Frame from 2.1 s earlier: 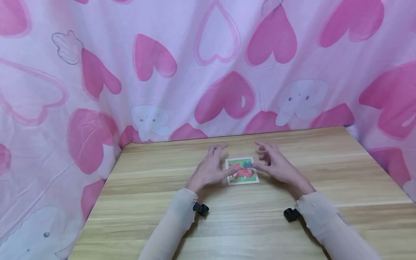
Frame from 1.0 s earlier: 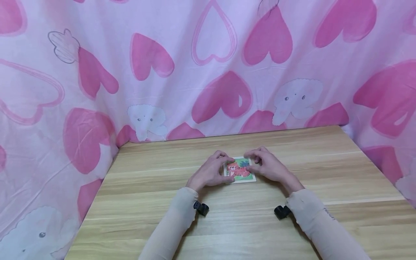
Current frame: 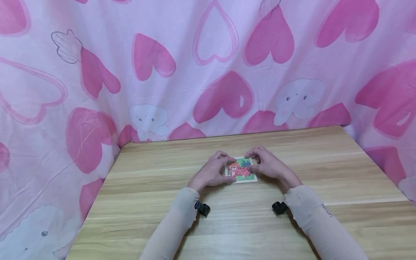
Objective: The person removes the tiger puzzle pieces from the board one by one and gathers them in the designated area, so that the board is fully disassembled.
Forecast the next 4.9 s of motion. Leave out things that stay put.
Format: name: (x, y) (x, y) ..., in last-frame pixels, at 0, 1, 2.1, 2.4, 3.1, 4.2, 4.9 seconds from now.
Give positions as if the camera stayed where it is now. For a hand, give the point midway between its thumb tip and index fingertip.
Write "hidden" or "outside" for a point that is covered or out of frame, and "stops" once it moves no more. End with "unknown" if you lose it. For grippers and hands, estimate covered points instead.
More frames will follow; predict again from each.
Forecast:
green and blue puzzle piece: (246, 162) (245, 162) (246, 161) (246, 161) (256, 156) (294, 154) (295, 155)
right hand: (248, 164) (249, 162) (250, 161) (250, 161) (260, 157) (297, 153) (298, 155)

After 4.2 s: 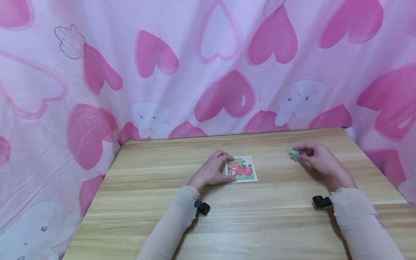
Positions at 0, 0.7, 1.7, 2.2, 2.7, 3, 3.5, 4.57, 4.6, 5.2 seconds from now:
right hand: (298, 154) (299, 155) (299, 155) (299, 155) (297, 147) (292, 137) (267, 145) (250, 168) stops

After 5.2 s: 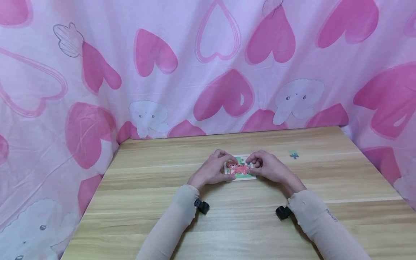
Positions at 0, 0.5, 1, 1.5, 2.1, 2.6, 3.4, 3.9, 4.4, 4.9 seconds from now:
pink puzzle piece: (247, 167) (247, 167) (247, 167) (247, 167) (247, 166) (247, 165) (248, 161) (278, 144) (292, 145) (297, 161)
right hand: (249, 169) (250, 168) (249, 168) (250, 168) (249, 167) (249, 167) (255, 160) (282, 146) (299, 147) (304, 161)

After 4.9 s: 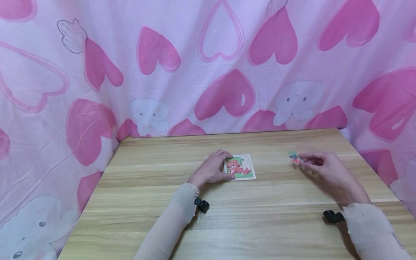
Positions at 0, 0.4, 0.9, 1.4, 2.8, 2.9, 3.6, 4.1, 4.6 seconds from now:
right hand: (303, 162) (302, 168) (301, 170) (302, 170) (302, 167) (302, 166) (284, 147) (259, 156) (252, 166)

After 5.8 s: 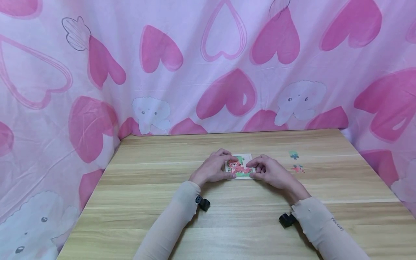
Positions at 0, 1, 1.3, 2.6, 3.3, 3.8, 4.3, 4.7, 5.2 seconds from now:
red and green puzzle piece: (248, 172) (248, 171) (249, 171) (250, 171) (250, 171) (251, 170) (258, 163) (286, 152) (304, 155)
right hand: (250, 172) (251, 172) (251, 172) (251, 172) (251, 173) (251, 173) (261, 166) (287, 153) (307, 158)

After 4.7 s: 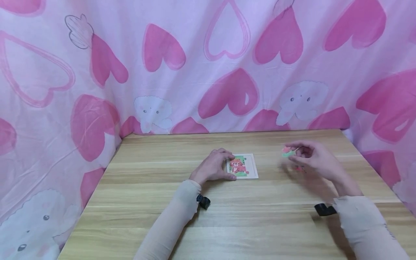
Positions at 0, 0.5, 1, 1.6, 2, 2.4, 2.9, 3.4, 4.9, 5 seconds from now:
red and green puzzle piece: (288, 152) (306, 156) (306, 179) (307, 181) stops
right hand: (289, 153) (309, 158) (310, 180) (309, 182) (309, 182) (310, 181) (313, 175) (303, 151) (246, 160) (245, 161)

